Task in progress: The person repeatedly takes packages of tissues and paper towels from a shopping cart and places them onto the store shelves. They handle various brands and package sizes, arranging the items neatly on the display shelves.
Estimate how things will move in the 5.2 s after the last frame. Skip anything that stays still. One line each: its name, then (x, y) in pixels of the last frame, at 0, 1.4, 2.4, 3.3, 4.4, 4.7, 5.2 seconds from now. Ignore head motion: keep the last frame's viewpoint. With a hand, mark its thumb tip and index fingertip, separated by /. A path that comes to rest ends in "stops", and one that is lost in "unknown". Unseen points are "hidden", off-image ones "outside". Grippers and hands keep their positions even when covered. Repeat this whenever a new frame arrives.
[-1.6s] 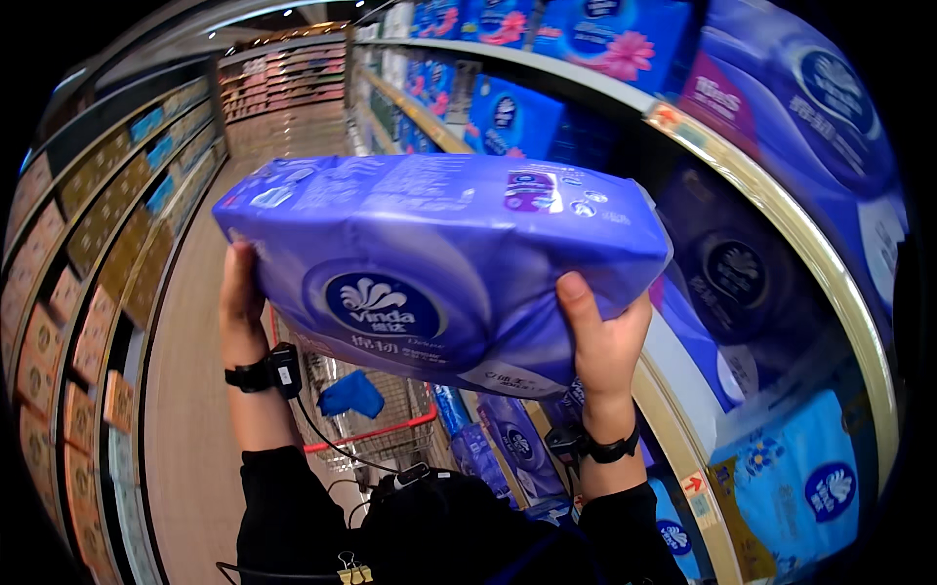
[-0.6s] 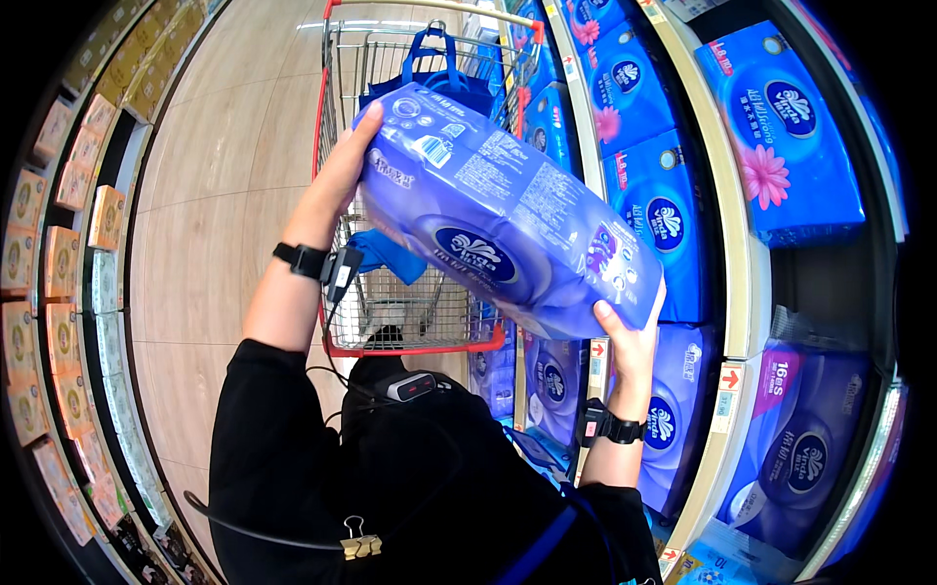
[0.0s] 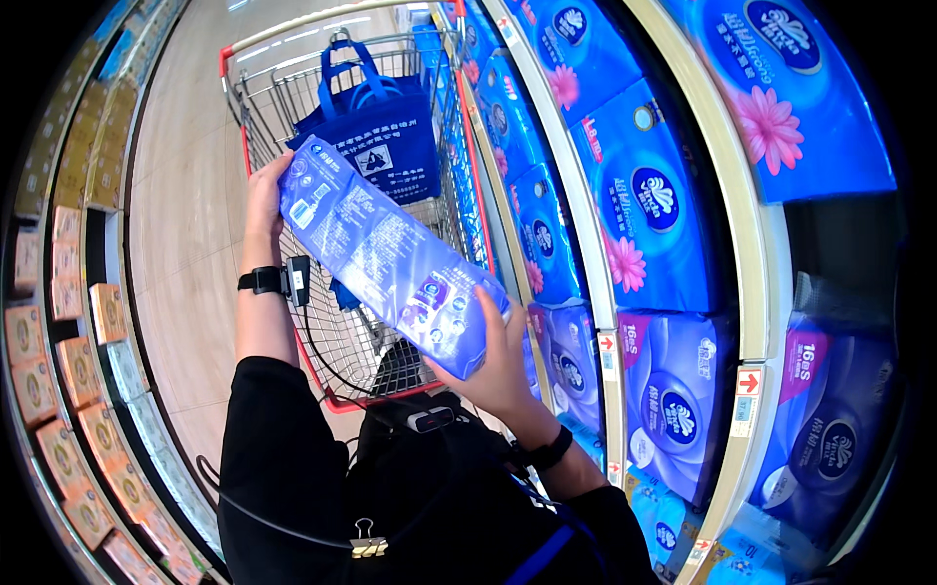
purple Vinda tissue pack: (392, 256) (432, 259) (440, 260) stops
purple Vinda tissue pack: (823, 439) (823, 439) (826, 429) (828, 485) (775, 471) (773, 479) (750, 535)
left hand: (289, 155)/(303, 159) (448, 263)/(443, 254) (873, 432)/(884, 416) (823, 486)/(858, 475) (865, 284)/(830, 267) (853, 316)/(832, 284) (856, 428)/(859, 345)
right hand: (437, 357)/(487, 283) (637, 377)/(644, 355) (737, 511)/(751, 507) (762, 551)/(776, 559) (742, 569)/(764, 528) (734, 573)/(764, 535) outside/(761, 548)

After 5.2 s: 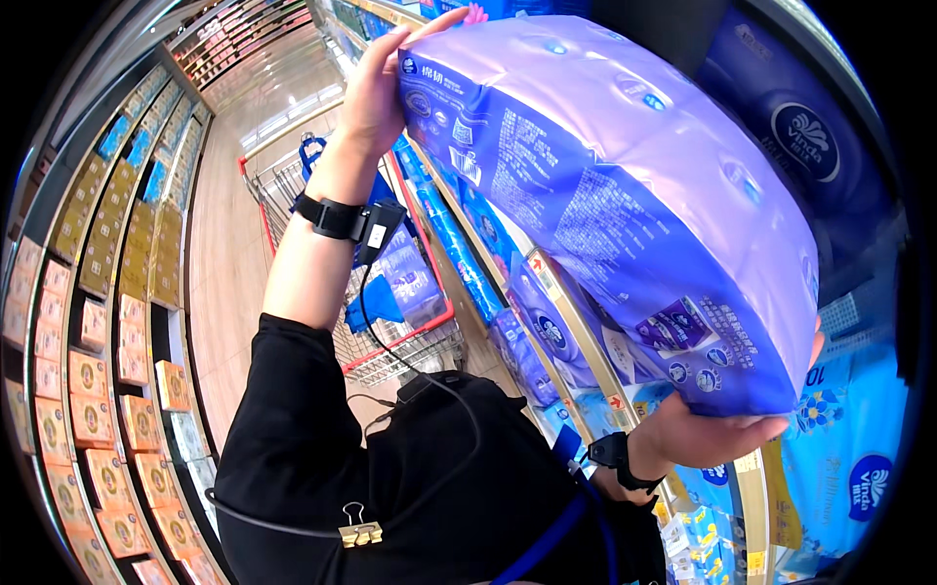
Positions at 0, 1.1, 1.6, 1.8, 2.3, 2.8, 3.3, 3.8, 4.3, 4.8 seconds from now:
purple Vinda tissue pack: (615, 212) (264, 223) (332, 275) (372, 278) (381, 285) (378, 285) (371, 288) (371, 300) stops
blue cleaning cloth: (373, 300) (373, 300) (373, 300) (373, 300) (376, 320) (373, 325) (346, 230) (410, 242) (413, 245) (423, 250)
left hand: (408, 26)/(464, 18) (110, 251)/(132, 240) (309, 214)/(312, 225) (355, 239)/(359, 242) (373, 309)/(363, 309) (376, 317)/(369, 326) (342, 232)/(345, 240) (416, 240)/(415, 238) (585, 172)/(598, 159) (606, 122)/(616, 112)
right hand: (782, 424)/(811, 344) (413, 242)/(380, 242) (395, 309)/(385, 319) (400, 310)/(411, 312) (379, 333)/(390, 312) (381, 326)/(388, 309) (385, 307)/(393, 300) (537, 235)/(543, 221) (782, 84)/(810, 76) (781, 106)/(804, 86)

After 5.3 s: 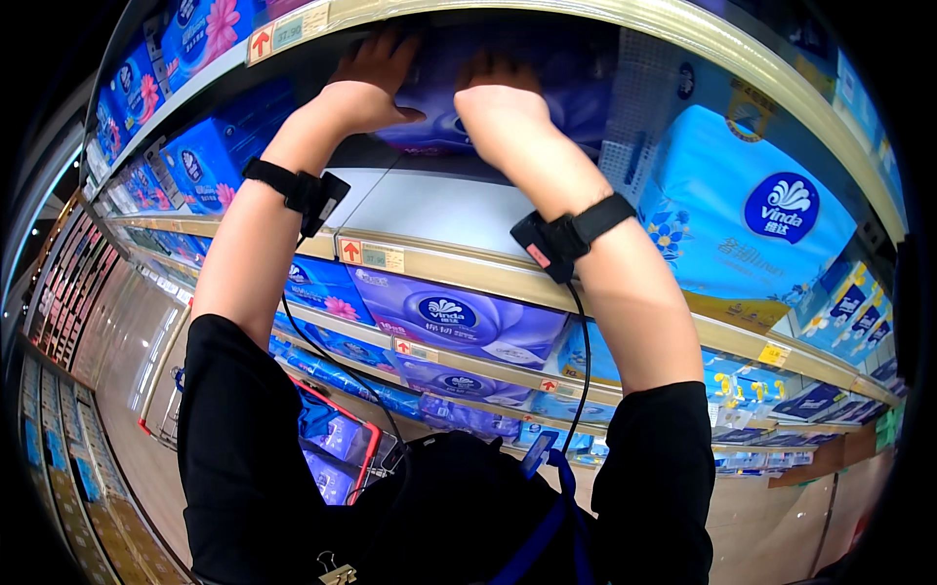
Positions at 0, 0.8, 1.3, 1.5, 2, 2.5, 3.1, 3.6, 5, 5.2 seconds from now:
purple Vinda tissue pack: (490, 95) (420, 151) (387, 183) (386, 216) (366, 236) (377, 261) (214, 378) (157, 467) (297, 494) (298, 493)
left hand: (413, 107)/(423, 33) (336, 184)/(363, 100) (293, 226)/(308, 136) (284, 273)/(266, 186) (255, 299)/(209, 282) (206, 217)/(238, 207) (45, 460)/(51, 430) (47, 439)/(65, 442) (297, 478)/(293, 473) (302, 476)/(296, 472)
right hand: (491, 104)/(482, 76) (496, 166)/(425, 97) (462, 170)/(384, 135) (459, 235)/(385, 179) (486, 275)/(538, 182) (585, 157)/(553, 155) (424, 337)/(409, 288) (252, 411)/(234, 429) (311, 405)/(311, 385) (314, 410)/(321, 399)

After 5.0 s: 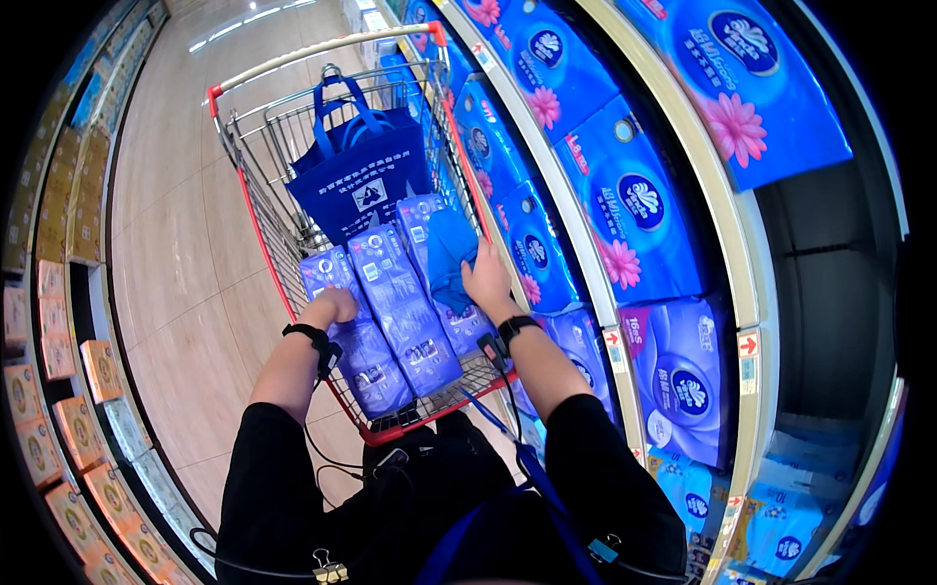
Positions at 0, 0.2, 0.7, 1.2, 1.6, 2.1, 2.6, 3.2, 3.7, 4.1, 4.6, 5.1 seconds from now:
blue cleaning cloth: (452, 260) (452, 259) (500, 290) (721, 421) (758, 447) (803, 380) (772, 297) (772, 270) (785, 346) (768, 284) (770, 405) (789, 372)
left hand: (361, 310)/(351, 291) (368, 312)/(354, 293) (457, 291)/(441, 267) (601, 369)/(608, 360) (725, 409)/(736, 351) (798, 311)/(805, 279) (775, 247)/(778, 230) (787, 256)/(789, 224) (789, 257)/(787, 229) (784, 247)/(773, 238) (770, 247)/(763, 240) (772, 252)/(765, 244)
right hand: (463, 267)/(479, 247) (451, 267)/(465, 261) (541, 288)/(529, 269) (741, 406)/(738, 390) (782, 464)/(785, 440) (840, 391)/(839, 369) (760, 305)/(761, 274) (769, 248)/(768, 237) (783, 325)/(778, 336) (751, 272)/(747, 269) (767, 385)/(760, 408) (784, 372)/(785, 385)

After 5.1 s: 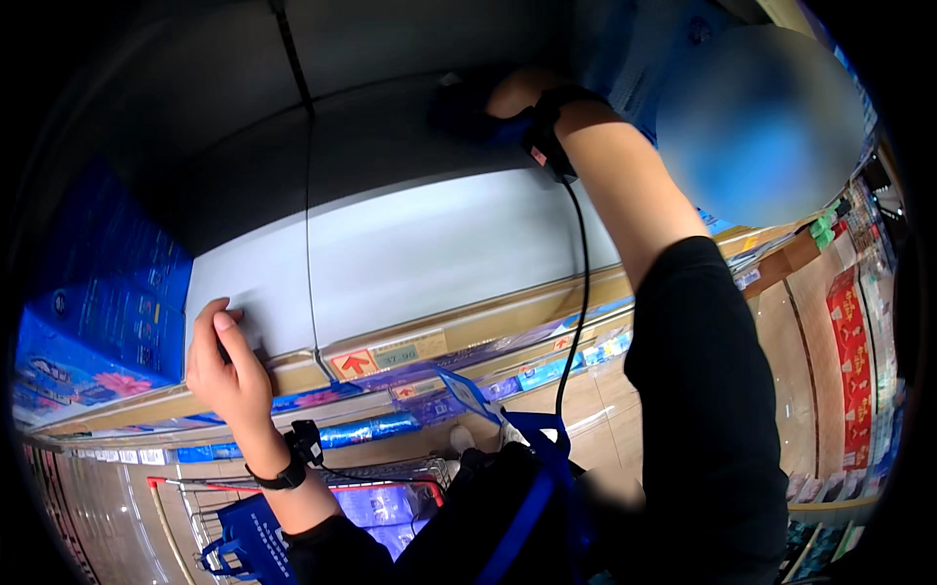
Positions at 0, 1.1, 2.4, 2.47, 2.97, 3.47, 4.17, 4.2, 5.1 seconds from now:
blue cleaning cloth: (476, 110) (267, 272) (424, 132) (406, 145) (391, 252) (479, 212) (293, 392) (282, 438) (358, 546)
left hand: (219, 314)/(221, 303) (259, 281)/(240, 259) (412, 155)/(379, 135) (388, 169)/(352, 151) (341, 280)/(299, 252) (465, 243)/(447, 204) (250, 422)/(265, 375) (245, 458)/(257, 417) (376, 545)/(359, 537)
right hand: (477, 114)/(504, 102) (491, 381)/(471, 357) (591, 300)/(591, 279) (592, 302)/(591, 280) (590, 306)/(589, 284) (601, 289)/(594, 272) (587, 309)/(575, 293) (576, 327)/(562, 312) (394, 542)/(388, 534)

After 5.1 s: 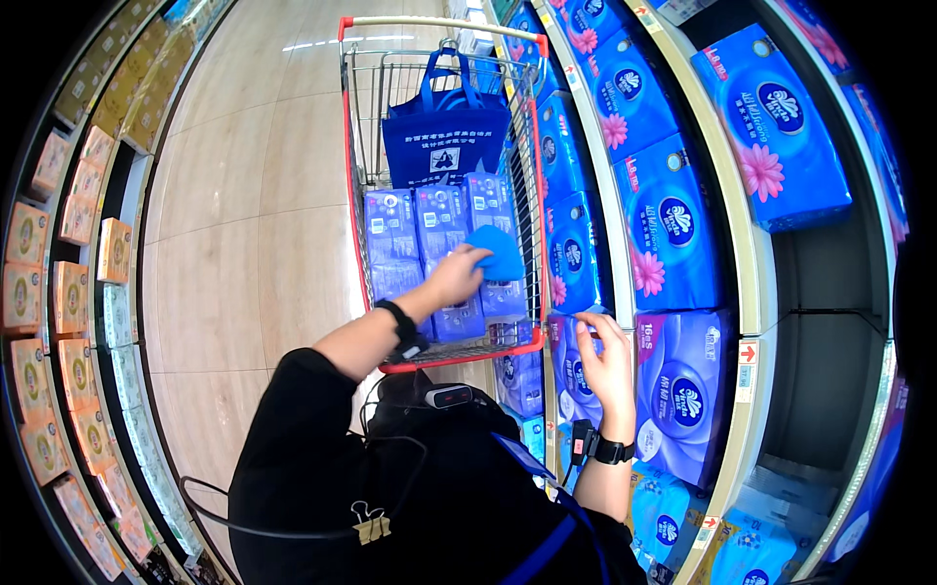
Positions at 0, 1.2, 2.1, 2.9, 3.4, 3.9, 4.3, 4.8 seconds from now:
purple Vinda tissue pack: (495, 249) (495, 249) (479, 251) (460, 263) (459, 246) (503, 163) (718, 173) (801, 362)
blue cleaning cloth: (495, 254) (504, 286) (406, 263) (409, 271) (409, 271) (409, 271) (409, 271) hidden
left hand: (479, 271)/(488, 254) (404, 269)/(392, 274) (412, 202)/(406, 197) (484, 184)/(472, 179) (490, 148)/(479, 150) (513, 19)/(490, 22) unknown
right hand: (584, 325)/(584, 318) (517, 331)/(536, 307) (475, 303)/(483, 306) (494, 297)/(484, 305) (508, 312)/(487, 314) (614, 275)/(588, 295) (835, 432)/(795, 432) (796, 545)/(785, 540)

